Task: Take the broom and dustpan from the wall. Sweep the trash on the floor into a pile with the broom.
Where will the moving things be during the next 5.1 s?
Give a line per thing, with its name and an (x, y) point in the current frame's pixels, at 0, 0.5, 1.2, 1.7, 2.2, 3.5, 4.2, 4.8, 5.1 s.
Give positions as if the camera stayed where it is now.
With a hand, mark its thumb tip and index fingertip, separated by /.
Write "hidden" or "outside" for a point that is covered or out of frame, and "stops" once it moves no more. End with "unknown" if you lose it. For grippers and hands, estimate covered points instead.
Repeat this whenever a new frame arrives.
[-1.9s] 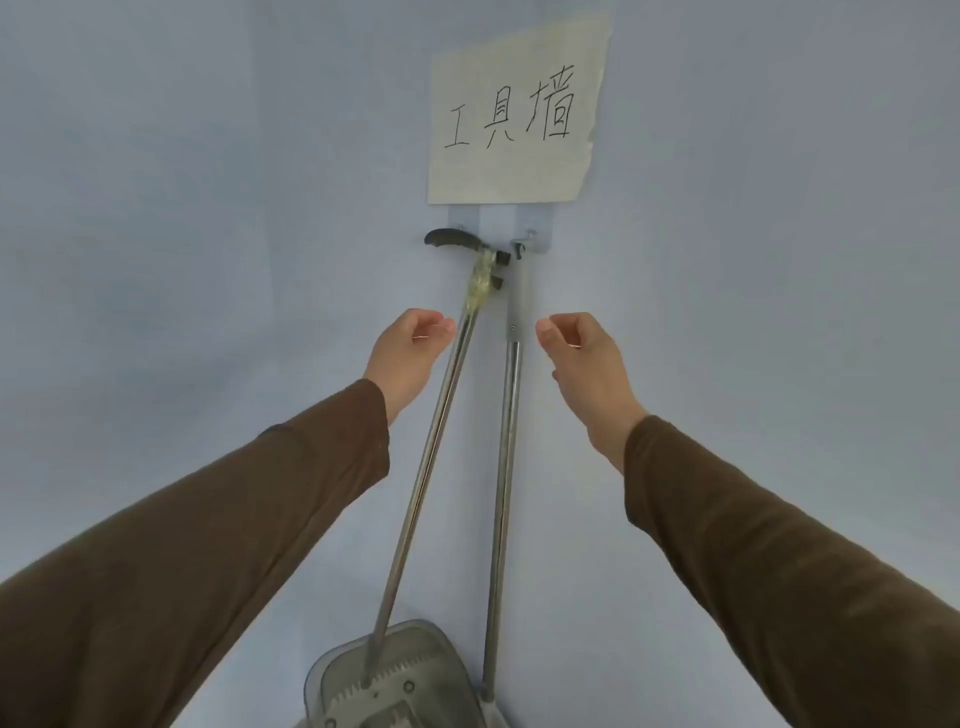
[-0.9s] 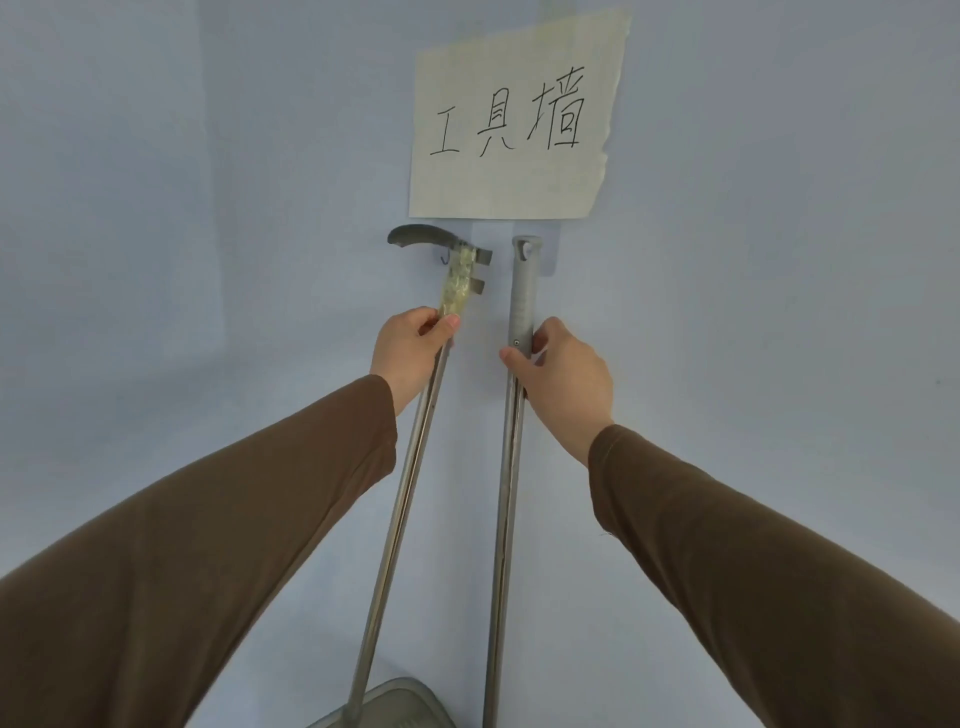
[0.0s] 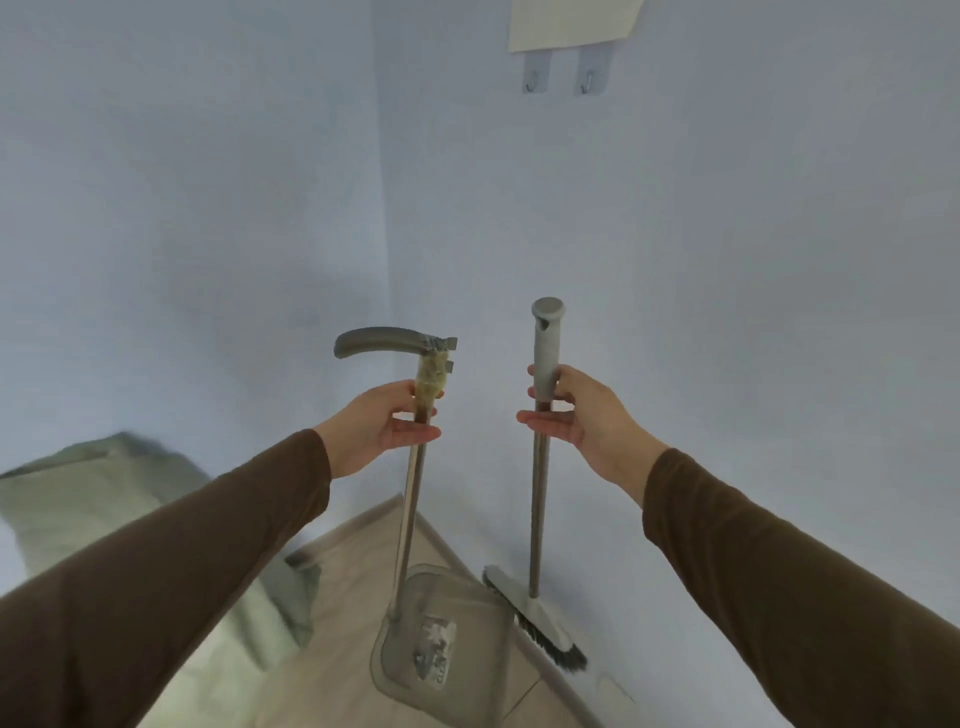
grey long-handled broom: (538, 503) (479, 691) outside outside hidden hidden hidden hidden outside
long-handled dustpan: (413, 578) outside outside hidden hidden hidden hidden hidden hidden
left hand: (419, 397)/(438, 399) (320, 551)/(384, 602) outside unknown
right hand: (556, 385)/(532, 377) (469, 539)/(460, 547) outside unknown

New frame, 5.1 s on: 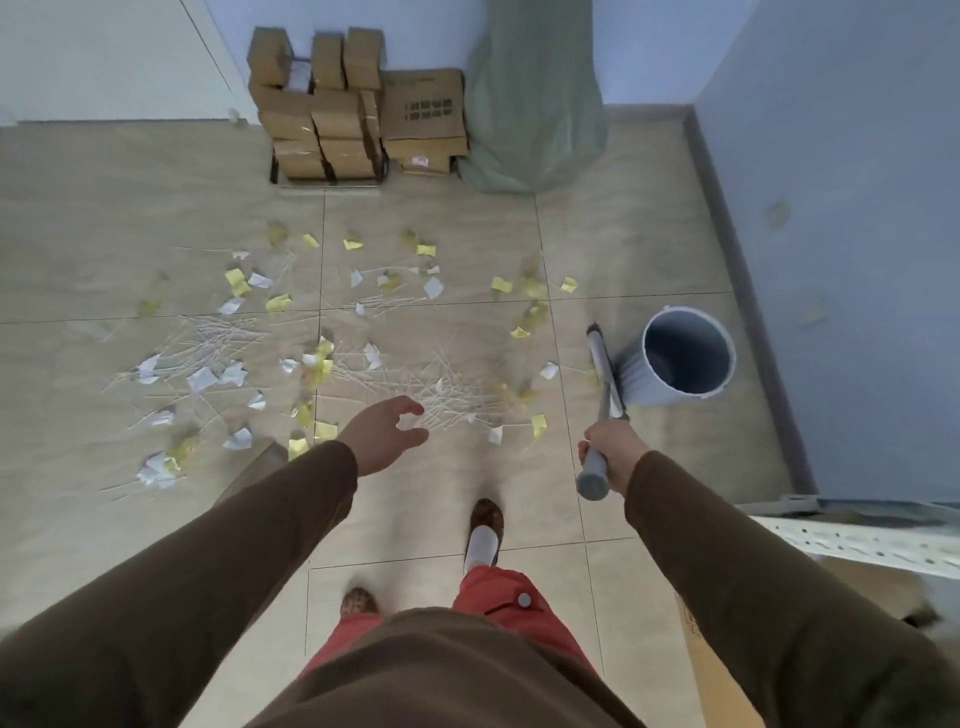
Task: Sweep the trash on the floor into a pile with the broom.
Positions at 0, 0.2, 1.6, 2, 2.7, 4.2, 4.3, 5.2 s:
grey long-handled broom: (605, 398) (589, 385) (466, 365) (589, 257) (517, 261) hidden (432, 186) (358, 143)
left hand: (425, 431)/(420, 413) (431, 431)/(427, 414) (364, 396)/(368, 390) (431, 316)/(430, 313) (449, 273)/(448, 274) (350, 246)/(352, 248) (355, 242)/(357, 244) (293, 256)/(295, 259)
right hand: (592, 434)/(590, 432) (559, 414)/(550, 410) (466, 411)/(468, 399) (585, 295)/(579, 291) (542, 292)/(536, 287) unknown

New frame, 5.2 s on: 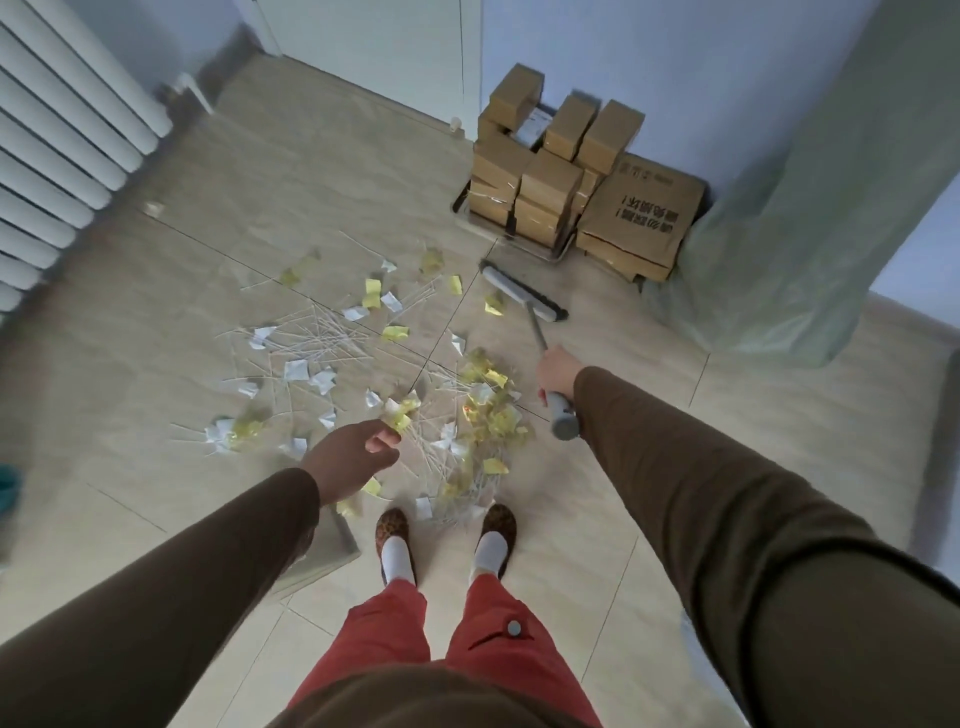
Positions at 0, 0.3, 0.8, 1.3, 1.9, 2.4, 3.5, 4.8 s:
grey long-handled broom: (537, 330) (475, 404) (439, 297) (410, 287) (377, 422) (112, 536) (171, 583) (82, 605)
left hand: (393, 453)/(397, 446) (370, 459)/(378, 450) (319, 408)/(328, 402) (308, 398)/(315, 394) (240, 430)/(251, 423) (37, 542)/(58, 527) (34, 569)/(59, 553) (28, 546)/(55, 529)
right hand: (531, 379)/(529, 396) (514, 468)/(511, 448) (466, 362)/(468, 345) (441, 338)/(442, 328) (440, 516)/(436, 472) (151, 623)/(160, 580) (187, 629)/(183, 636) (92, 692)/(126, 646)

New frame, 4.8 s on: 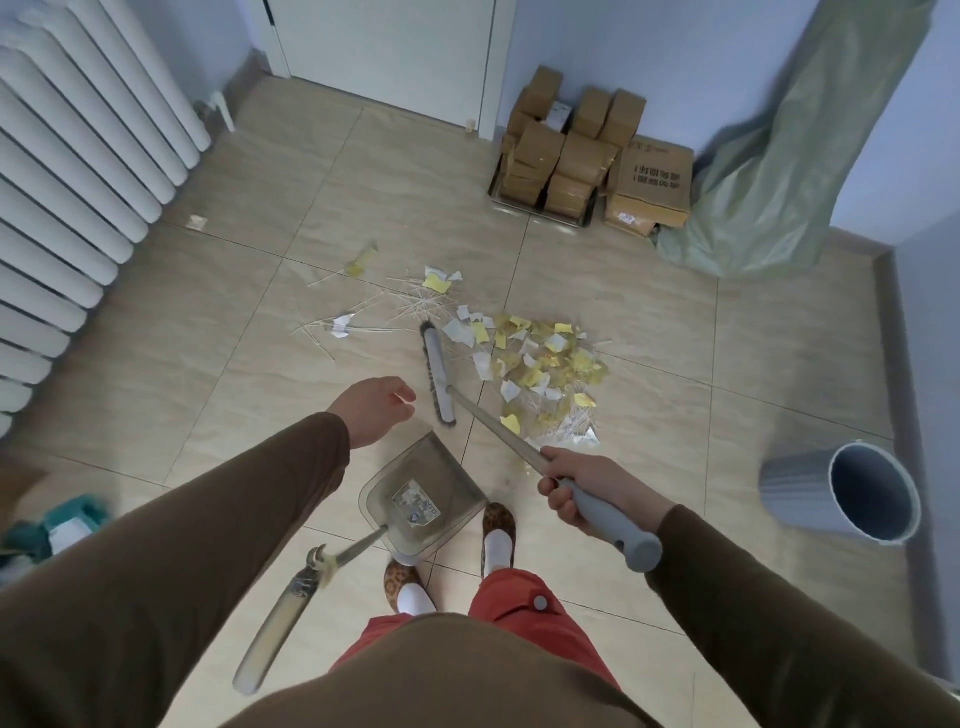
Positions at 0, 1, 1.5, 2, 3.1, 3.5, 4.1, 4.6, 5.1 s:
grey long-handled broom: (495, 428) (473, 250) (475, 190) (340, 140) (481, 128) (531, 202) (523, 180) (612, 272) (668, 258)
left hand: (410, 408)/(412, 401) (416, 292)/(416, 291) (421, 221)/(419, 222) (345, 223)/(345, 227) (436, 221)/(437, 227) (449, 225)/(449, 231) (479, 230)/(479, 235) (579, 325)/(580, 325) (606, 339)/(600, 340)
right hand: (545, 472)/(537, 451) (504, 264)/(505, 265) (515, 203)/(513, 212) (361, 155)/(361, 154) (519, 158)/(503, 154) (610, 223)/(577, 216) (586, 221)/(565, 208) (695, 275)/(649, 276) (761, 290)/(726, 277)

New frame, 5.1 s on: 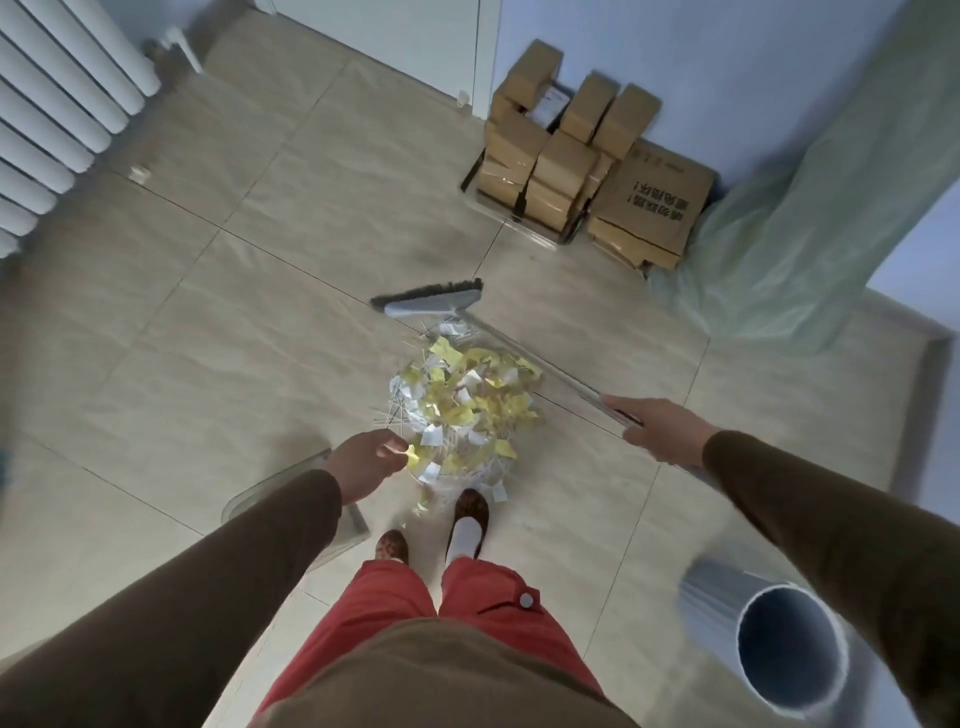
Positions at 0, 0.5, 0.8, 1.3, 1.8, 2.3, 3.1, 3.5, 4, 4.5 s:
grey long-handled broom: (533, 357) (492, 451) (534, 500) (508, 580) (592, 680) (478, 672) outside outside outside (379, 696)
left hand: (402, 458)/(404, 453) (353, 514)/(360, 507) (352, 535)/(357, 527) (378, 598)/(384, 588) (373, 637)/(380, 628) (298, 684)/(305, 673) (285, 697)/(298, 682) (294, 688)/(304, 676) (294, 691)/(304, 680) (274, 690)/(285, 682)
right hand: (631, 431)/(601, 398) (553, 540)/(539, 497) (555, 640)/(563, 582) (494, 657)/(491, 619) outside/(585, 715) outside/(476, 716) outside outside outside (368, 719)/(372, 705)

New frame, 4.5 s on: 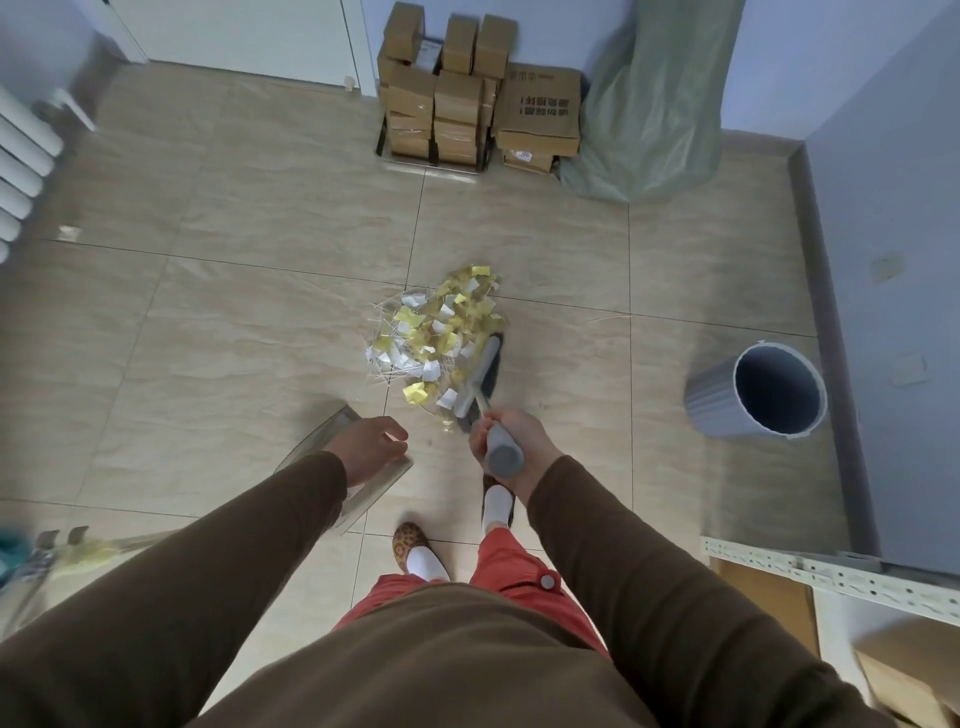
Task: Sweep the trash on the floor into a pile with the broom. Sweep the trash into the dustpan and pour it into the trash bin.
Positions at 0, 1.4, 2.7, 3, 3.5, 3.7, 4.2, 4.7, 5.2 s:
grey long-handled broom: (483, 402) (329, 452) (524, 271) (520, 228) (503, 299) (509, 325) (512, 346) (554, 371) (639, 403)
long-handled dustpan: (318, 450) (314, 484) (395, 406) (397, 396) (411, 374) (430, 359) (429, 357) (434, 351) (461, 335)
left hand: (399, 449)/(404, 448) (81, 601)/(64, 528) (319, 364)/(318, 379) (343, 309)/(342, 325) (384, 277)/(378, 292) (417, 266)/(412, 274) (438, 273)/(418, 285) (392, 367)/(403, 346) (426, 390)/(441, 364)
right hand: (481, 418)/(480, 415) (344, 447)/(347, 443) (528, 302)/(530, 306) (536, 263)/(534, 263) (532, 344)/(527, 330) (544, 370)/(531, 352) (555, 398)/(541, 375) (595, 442)/(584, 412) (673, 475)/(667, 447)

